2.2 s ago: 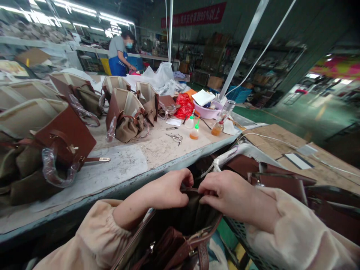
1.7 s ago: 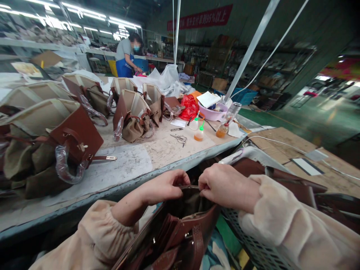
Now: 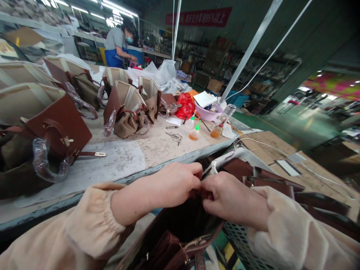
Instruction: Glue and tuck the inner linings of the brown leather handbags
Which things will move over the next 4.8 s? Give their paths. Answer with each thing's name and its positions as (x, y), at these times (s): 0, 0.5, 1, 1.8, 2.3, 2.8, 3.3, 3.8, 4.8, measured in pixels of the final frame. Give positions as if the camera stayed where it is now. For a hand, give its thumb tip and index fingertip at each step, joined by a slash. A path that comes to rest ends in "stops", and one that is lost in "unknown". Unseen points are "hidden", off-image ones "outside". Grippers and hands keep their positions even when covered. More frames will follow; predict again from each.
brown leather handbag with olive lining: (175, 238) (174, 234) (172, 219) (177, 221) (177, 221) (180, 225) (173, 228) (171, 223) (172, 227)
left hand: (194, 194)/(199, 196) (192, 192)/(198, 195) (188, 185)/(189, 189) (186, 184)/(196, 187) (191, 190)/(192, 193) (197, 197)/(201, 200) (192, 197)/(192, 198) (185, 195)/(193, 184) (187, 194)/(183, 195)
right hand: (210, 199)/(208, 204) (205, 203)/(203, 198) (205, 196)/(200, 166) (209, 197)/(203, 170) (209, 195)/(200, 175) (207, 197)/(203, 200) (201, 195)/(198, 201) (201, 194)/(199, 196) (199, 193)/(200, 196)

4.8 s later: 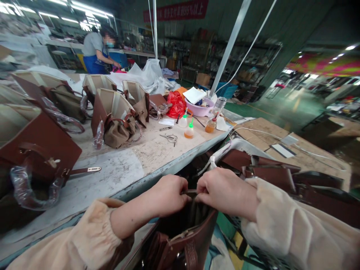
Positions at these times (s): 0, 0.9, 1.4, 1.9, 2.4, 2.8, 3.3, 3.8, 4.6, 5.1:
brown leather handbag with olive lining: (177, 237) (178, 245) (177, 246) (173, 253) (174, 245) (171, 249) (173, 249) (167, 255) (174, 248) (173, 249)
left hand: (188, 199)/(184, 200) (190, 198)/(186, 202) (185, 201)/(188, 204) (177, 210)/(185, 202) (174, 209)/(179, 214) (173, 208)/(187, 208) (175, 208)/(173, 215) (181, 196)/(173, 211) (176, 223)/(175, 223) (173, 212)/(171, 220)
right hand: (201, 196)/(201, 198) (201, 198)/(204, 201) (204, 201)/(203, 206) (202, 210)/(203, 216) (192, 197)/(195, 202) (189, 207)/(189, 215) (193, 201)/(190, 209) (188, 212)/(189, 220) (185, 203)/(187, 205) (188, 205)/(188, 210)

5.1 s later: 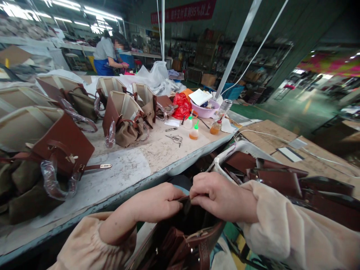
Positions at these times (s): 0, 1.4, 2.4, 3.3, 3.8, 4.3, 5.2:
brown leather handbag with olive lining: (181, 238) (185, 229) (184, 233) (194, 233) (196, 232) stops
left hand: (181, 207)/(179, 213) (193, 200)/(189, 200) (192, 203)/(184, 208) (195, 201)/(183, 209) (194, 198)/(182, 208) (196, 199)/(185, 210) (203, 207)/(193, 206)
right hand: (195, 201)/(194, 206) (206, 193)/(203, 197) (199, 195)/(202, 202) (203, 193)/(205, 199) (207, 197)/(212, 201) (208, 196)/(213, 201) (211, 195)/(205, 196)

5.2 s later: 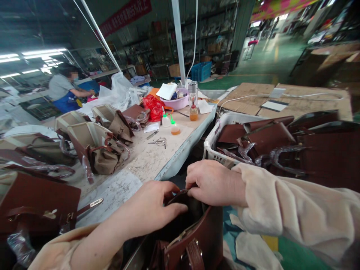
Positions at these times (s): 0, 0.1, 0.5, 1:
left hand: (184, 208)/(179, 209) (186, 199)/(183, 202) (186, 193)/(182, 204) (186, 195)/(185, 204)
right hand: (192, 190)/(189, 193) (193, 190)/(190, 192) (199, 198)/(200, 195) (196, 192)/(194, 192)

